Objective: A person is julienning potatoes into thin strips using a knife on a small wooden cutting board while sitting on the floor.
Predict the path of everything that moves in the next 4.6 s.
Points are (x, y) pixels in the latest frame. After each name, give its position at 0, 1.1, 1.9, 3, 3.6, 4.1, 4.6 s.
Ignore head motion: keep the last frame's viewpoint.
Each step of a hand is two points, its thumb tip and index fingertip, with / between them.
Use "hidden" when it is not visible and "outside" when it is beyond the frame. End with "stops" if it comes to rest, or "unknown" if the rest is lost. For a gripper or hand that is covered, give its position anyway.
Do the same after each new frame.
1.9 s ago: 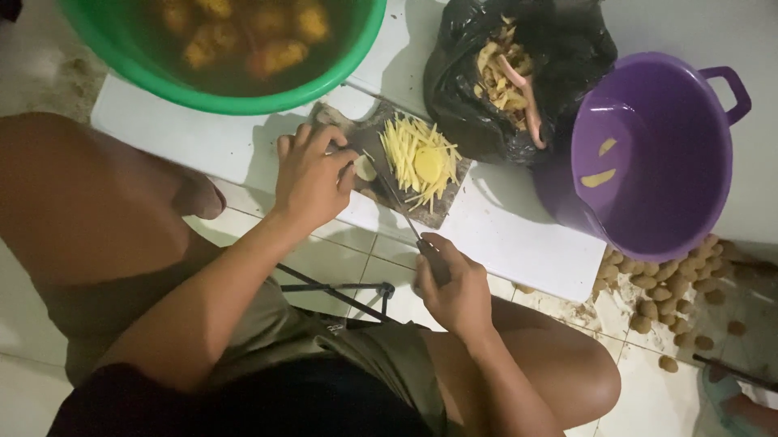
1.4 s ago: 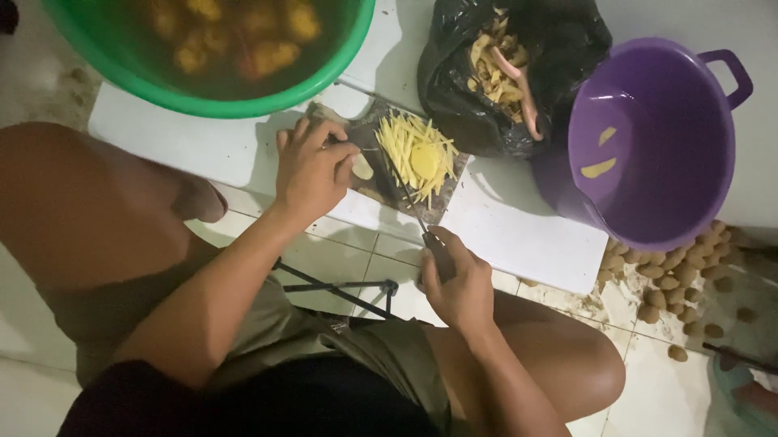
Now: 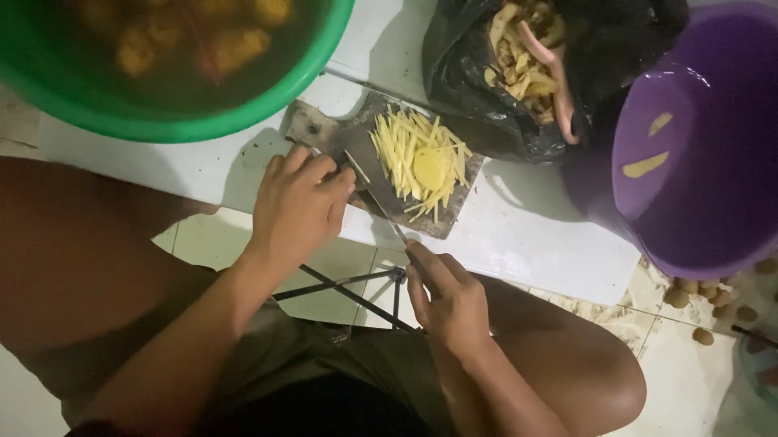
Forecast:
kitchen knife with dark handle: (395, 227) (393, 216) (411, 226) (394, 222) (398, 225) (409, 218) (397, 227)
right hand: (411, 268)/(405, 246) (418, 257)/(411, 240) (430, 266)/(425, 252) (419, 270)/(418, 241) (419, 271)/(415, 250) (428, 262)/(424, 242) (416, 269)/(414, 250)

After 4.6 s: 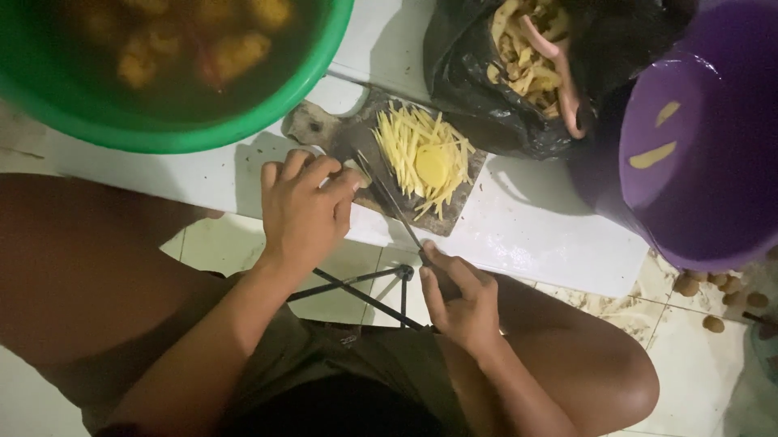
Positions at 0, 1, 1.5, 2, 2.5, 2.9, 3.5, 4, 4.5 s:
kitchen knife with dark handle: (405, 226) (398, 223) (405, 233) (430, 243) (440, 238) (451, 246) (405, 253) (407, 257) (413, 256)
left hand: (359, 178)/(357, 179) (353, 178)/(351, 186) (353, 180)/(353, 182) (350, 187)/(352, 174) (397, 244)/(402, 175) (379, 220)/(393, 134) (339, 184)/(351, 162) stops
right hand: (425, 267)/(422, 249) (418, 264)/(412, 244) (422, 281)/(418, 258) (440, 299)/(449, 270) (453, 287)/(454, 271) (447, 300)/(464, 274) (421, 308)/(426, 278) stops

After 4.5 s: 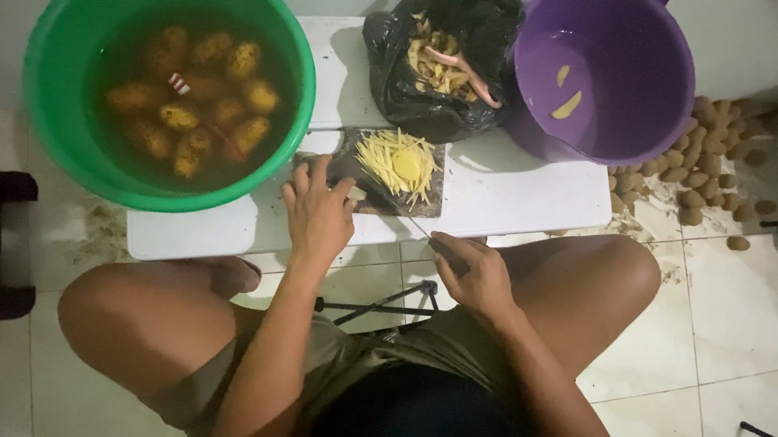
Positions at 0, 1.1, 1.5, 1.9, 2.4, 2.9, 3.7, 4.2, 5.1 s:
kitchen knife with dark handle: (416, 225) (472, 211) (476, 215) (476, 212) (433, 224) (419, 261) (407, 246) (399, 241) (400, 241)
small pale potato slice: (355, 193) hidden hidden hidden (368, 210) stops
left hand: (350, 201)/(351, 184) (361, 227)/(371, 203) (366, 229)/(375, 205) (375, 215)/(390, 207) (354, 213)/(352, 206) (355, 249)/(358, 234) (360, 242)/(365, 221) (362, 242)/(368, 214) (360, 250)/(367, 220)
right hand: (438, 260)/(432, 237) (485, 244)/(486, 220) (488, 246)/(487, 220) (488, 247)/(488, 220) (456, 264)/(450, 240) (442, 299)/(437, 279) (429, 282)/(422, 263) (423, 272)/(413, 255) (422, 271)/(413, 254)

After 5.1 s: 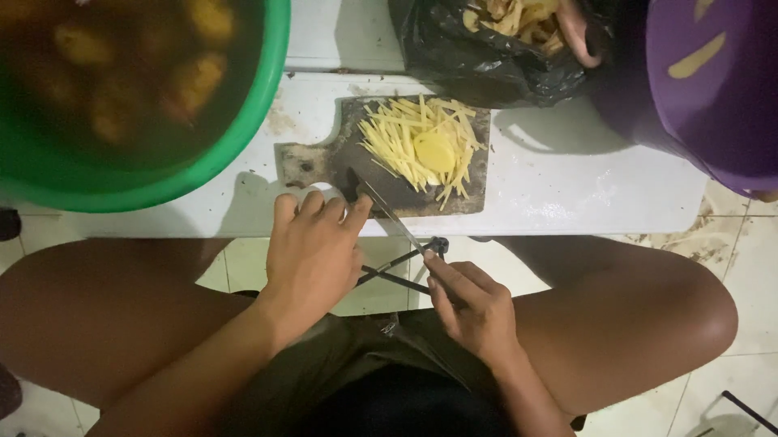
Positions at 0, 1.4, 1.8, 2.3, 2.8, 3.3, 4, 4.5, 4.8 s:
left hand: (353, 241)/(366, 199) (342, 251)/(355, 195) (340, 254)/(353, 197) (345, 259)/(355, 194) (340, 248)/(356, 192) stops
right hand: (433, 280)/(423, 255) (440, 285)/(438, 259) (435, 284)/(431, 259) (434, 284)/(431, 257) (442, 292)/(437, 264) (449, 285)/(446, 258) (437, 292)/(432, 262) stops

